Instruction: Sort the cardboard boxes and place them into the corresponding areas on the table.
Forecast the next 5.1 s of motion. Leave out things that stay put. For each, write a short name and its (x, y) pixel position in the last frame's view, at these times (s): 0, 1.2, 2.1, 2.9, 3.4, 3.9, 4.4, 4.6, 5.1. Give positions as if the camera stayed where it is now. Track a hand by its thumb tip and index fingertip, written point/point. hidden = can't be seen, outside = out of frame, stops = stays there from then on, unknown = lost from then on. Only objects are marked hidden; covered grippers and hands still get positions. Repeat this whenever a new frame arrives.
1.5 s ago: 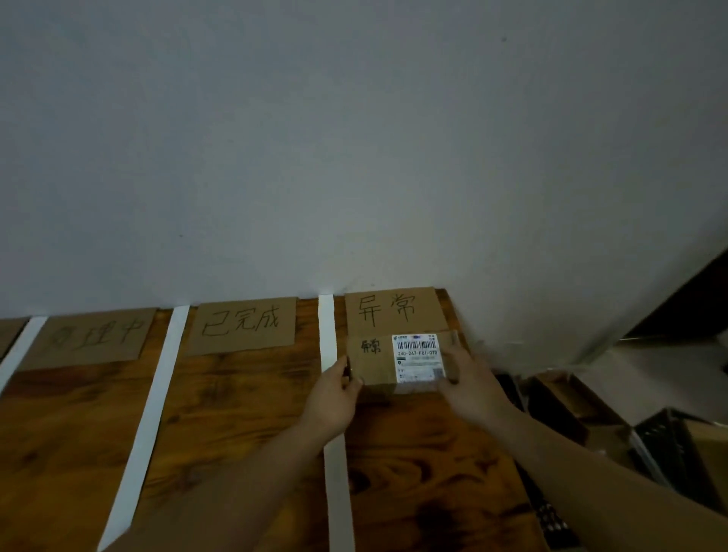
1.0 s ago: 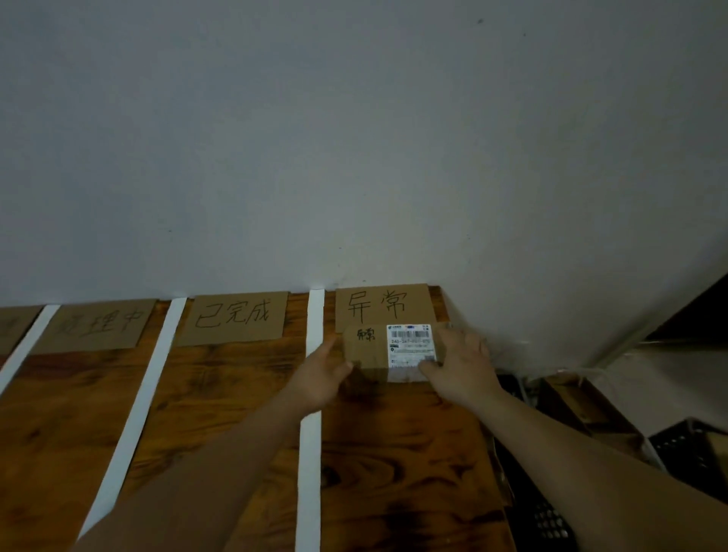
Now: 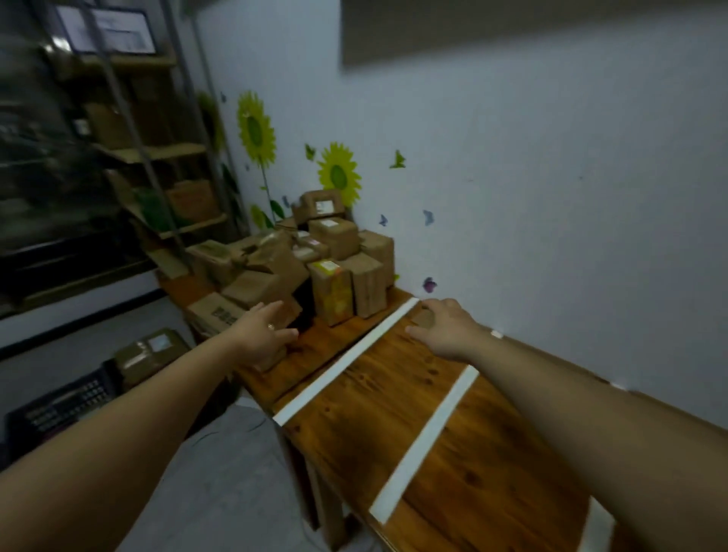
cardboard box with yellow-cornered label and scribbles: (275, 257) (271, 260) (266, 243) (238, 204) (317, 277) outside outside outside outside
left hand: (301, 328)/(280, 298) (258, 248)/(257, 241) (258, 225)/(258, 223) (234, 214)/(235, 203) (310, 275)/(331, 267) (528, 505)/(575, 458) outside outside outside
right hand: (402, 324)/(418, 302) (263, 251)/(289, 251) (267, 228)/(284, 228) (257, 222)/(265, 208) (339, 317)/(367, 301) outside outside outside outside

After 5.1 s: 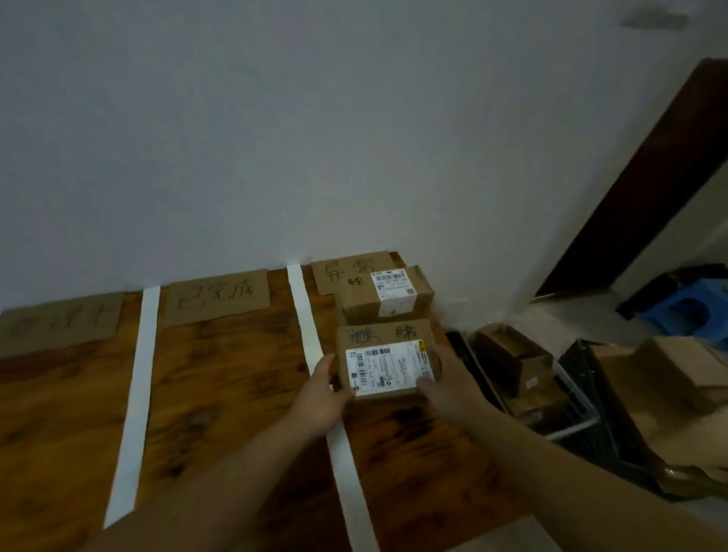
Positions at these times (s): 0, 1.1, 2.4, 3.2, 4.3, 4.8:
cardboard box with yellow-cornered label and scribbles: (387, 362) (402, 352) stops
left hand: (354, 386)/(344, 350) outside unknown
right hand: (419, 378)/(422, 347) (55, 418)/(93, 361) unknown

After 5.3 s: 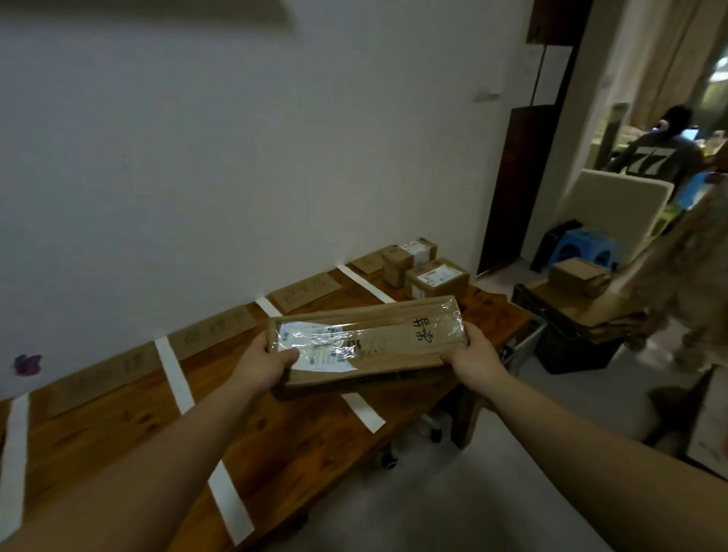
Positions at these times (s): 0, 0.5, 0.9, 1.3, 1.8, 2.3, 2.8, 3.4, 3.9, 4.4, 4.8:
long taped cardboard box with fragile lettering: (367, 344) (435, 307) (471, 305) (477, 313) (458, 299) (461, 289) stops
left hand: (298, 348)/(283, 334) (384, 296)/(368, 284) (446, 300)/(425, 294) (482, 307)/(445, 297) (463, 297)/(438, 285) (398, 303)/(363, 299) (124, 493)/(13, 520) outside outside outside outside
right hand: (440, 348)/(448, 321) (489, 293)/(494, 273) (521, 275)/(520, 266) (517, 290)/(512, 277) (495, 278)/(491, 268) (447, 264)/(438, 251) (249, 357)/(235, 325) outside outside outside outside

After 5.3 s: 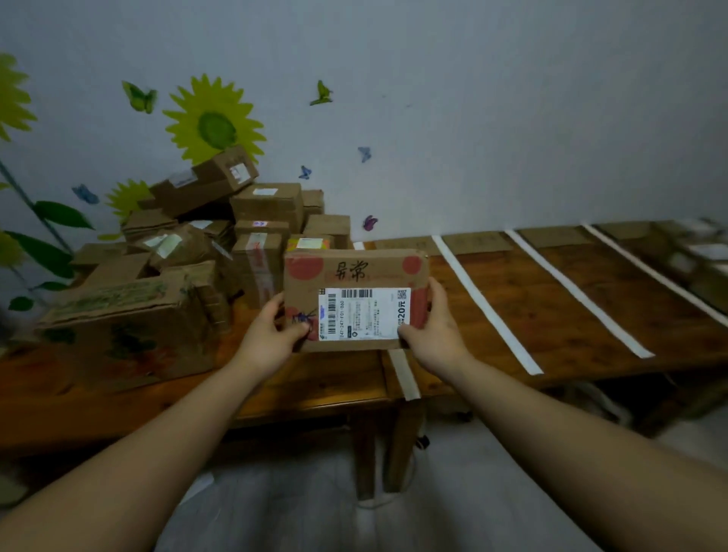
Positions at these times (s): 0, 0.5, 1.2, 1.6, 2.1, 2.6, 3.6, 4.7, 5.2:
cardboard box with red dots: (356, 300) (638, 291) outside outside outside outside hidden hidden hidden
small cardboard box with yellow tape: (309, 244) (309, 244) (309, 244) (309, 244) (309, 244) (309, 244) (309, 244) (314, 257) (310, 283)
left hand: (307, 324)/(292, 291) (598, 302)/(583, 243) outside outside outside outside (586, 327)/(518, 308) (310, 260)/(296, 237) (290, 252)/(294, 274)
right hand: (399, 326)/(423, 274) (705, 326)/outside outside outside outside outside (629, 277)/(589, 246) (321, 265)/(320, 242) (319, 257)/(331, 256)

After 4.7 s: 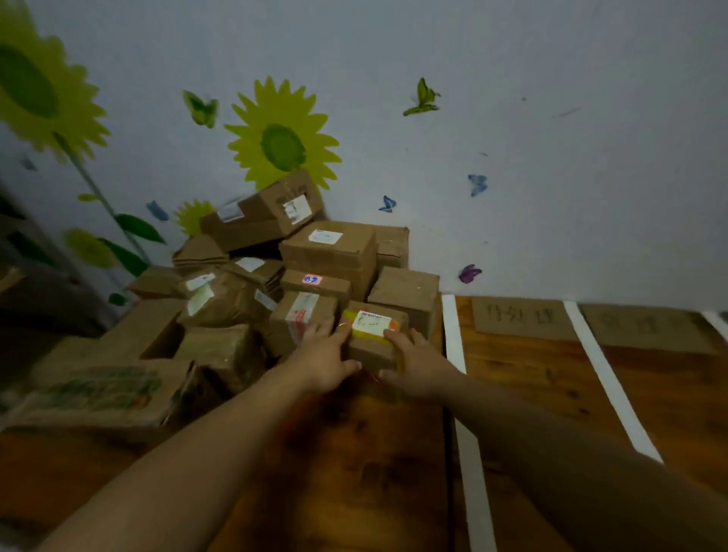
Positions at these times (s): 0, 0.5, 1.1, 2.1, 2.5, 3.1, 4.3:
small cardboard box with yellow tape: (373, 341) (352, 393) (366, 406) hidden hidden outside outside
left hand: (361, 358)/(350, 314) (331, 346)/(335, 374) (335, 476)/(319, 415) unknown
right hand: (375, 369)/(383, 324) (370, 365)/(392, 357) (391, 473)/(414, 424) unknown

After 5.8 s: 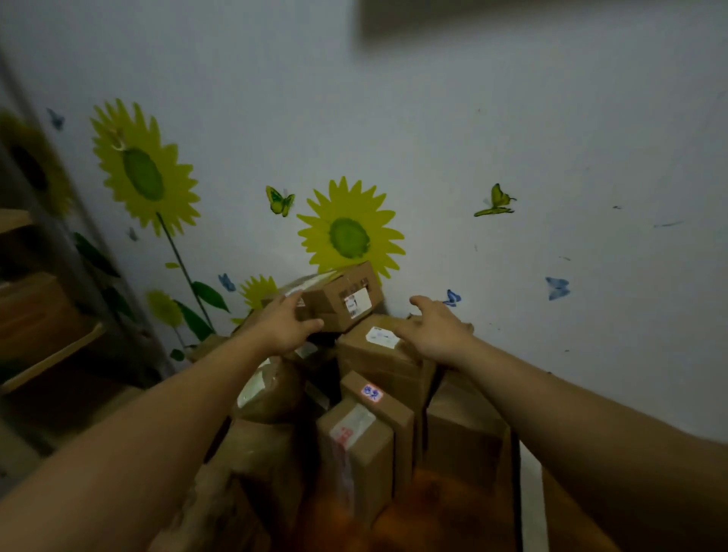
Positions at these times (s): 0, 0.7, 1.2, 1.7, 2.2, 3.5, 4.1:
cardboard box with white label and red-blue sticker: (326, 297) (302, 268) (391, 272) outside hidden outside outside
left hand: (323, 319)/(300, 290) (282, 282)/(269, 273) (327, 292)/(307, 256) outside/(710, 382) unknown
right hand: (389, 322)/(409, 297) (332, 279)/(357, 255) (452, 294)/(493, 261) outside unknown

